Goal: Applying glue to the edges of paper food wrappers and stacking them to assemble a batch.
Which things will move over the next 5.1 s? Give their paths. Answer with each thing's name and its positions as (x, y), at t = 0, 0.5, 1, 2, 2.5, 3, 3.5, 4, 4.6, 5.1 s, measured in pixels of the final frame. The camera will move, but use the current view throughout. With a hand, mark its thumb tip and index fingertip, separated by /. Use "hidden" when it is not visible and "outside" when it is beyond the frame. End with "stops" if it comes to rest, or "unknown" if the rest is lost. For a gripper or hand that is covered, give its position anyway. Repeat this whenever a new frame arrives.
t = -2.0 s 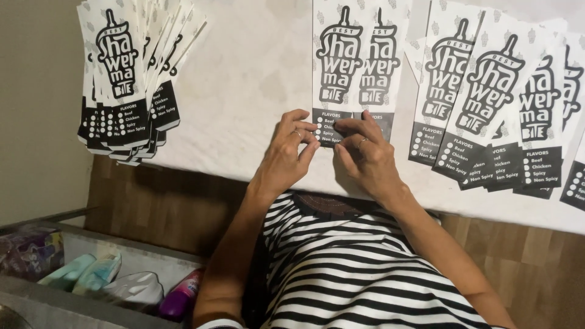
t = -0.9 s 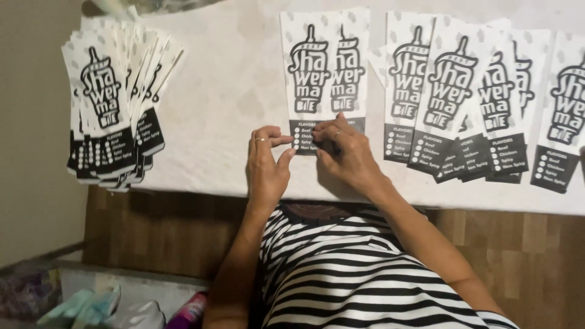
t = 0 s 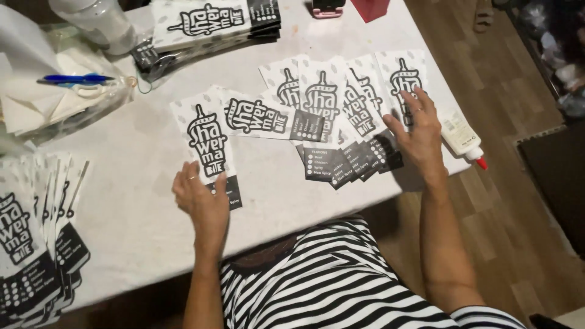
batch of black-and-white shawarma wrappers: (334, 117) (281, 126) (289, 133) (284, 134) (292, 132) (292, 132) (285, 136) (276, 134) (249, 161) (258, 160)
left hand: (223, 176)/(198, 165) (272, 153)/(239, 135) (265, 158)/(236, 140) (281, 167)/(257, 144) (264, 243)/(257, 232) (206, 260)/(224, 248) (308, 181)/(280, 156) (283, 167)/(253, 158) (258, 170)/(249, 159) (282, 176)/(270, 157)
right hand: (385, 117)/(404, 95) (303, 156)/(315, 112) (304, 132)/(301, 111) (297, 139)/(308, 97) (285, 236)/(278, 226) (355, 205)/(341, 205) (291, 143)/(313, 132) (302, 154)/(289, 108) (304, 170)/(295, 158) (303, 181)/(312, 162)

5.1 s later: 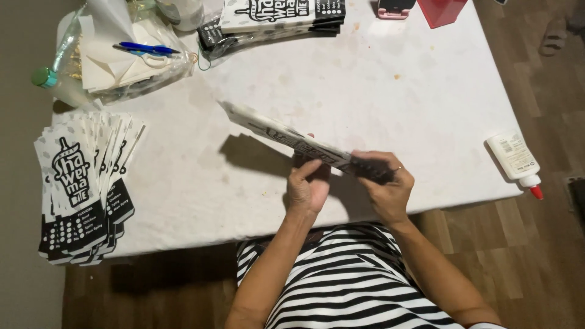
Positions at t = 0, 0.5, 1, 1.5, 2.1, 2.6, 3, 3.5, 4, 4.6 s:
batch of black-and-white shawarma wrappers: (303, 146) (330, 149) (336, 144) (342, 142) (338, 148) stops
left hand: (321, 167)/(312, 146) (277, 162)/(253, 134) (292, 157)/(269, 130) (300, 158)/(274, 126) (308, 163)/(281, 127) stops
right hand: (345, 174)/(358, 155) (381, 147)/(391, 137) (412, 146)/(425, 119) (442, 143)/(442, 126) (440, 154)/(434, 122) (414, 144)/(415, 140) (417, 140)/(417, 138) (413, 147)/(412, 144) (419, 143)/(417, 140) (415, 151)/(416, 147)

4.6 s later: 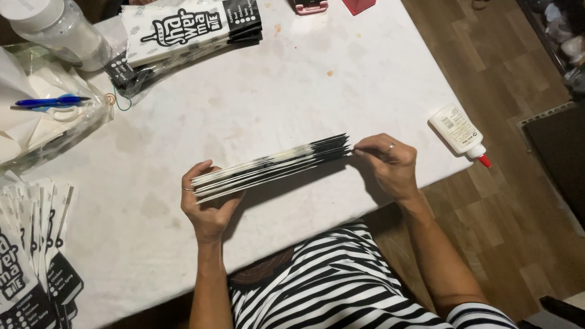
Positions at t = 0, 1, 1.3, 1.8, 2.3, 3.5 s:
batch of black-and-white shawarma wrappers: (272, 168) (271, 171) (271, 170) (272, 171) (274, 172) (278, 311)
left hand: (247, 187)/(209, 163) (244, 189)/(208, 164) (245, 185)/(208, 163) (237, 183)/(211, 165) (238, 185)/(217, 169) (281, 304)/(278, 309)
right hand: (356, 149)/(356, 146) (353, 142)/(347, 139) (346, 144)/(341, 140) (338, 163)/(333, 137) (336, 160)/(331, 149) (333, 278)/(328, 266)

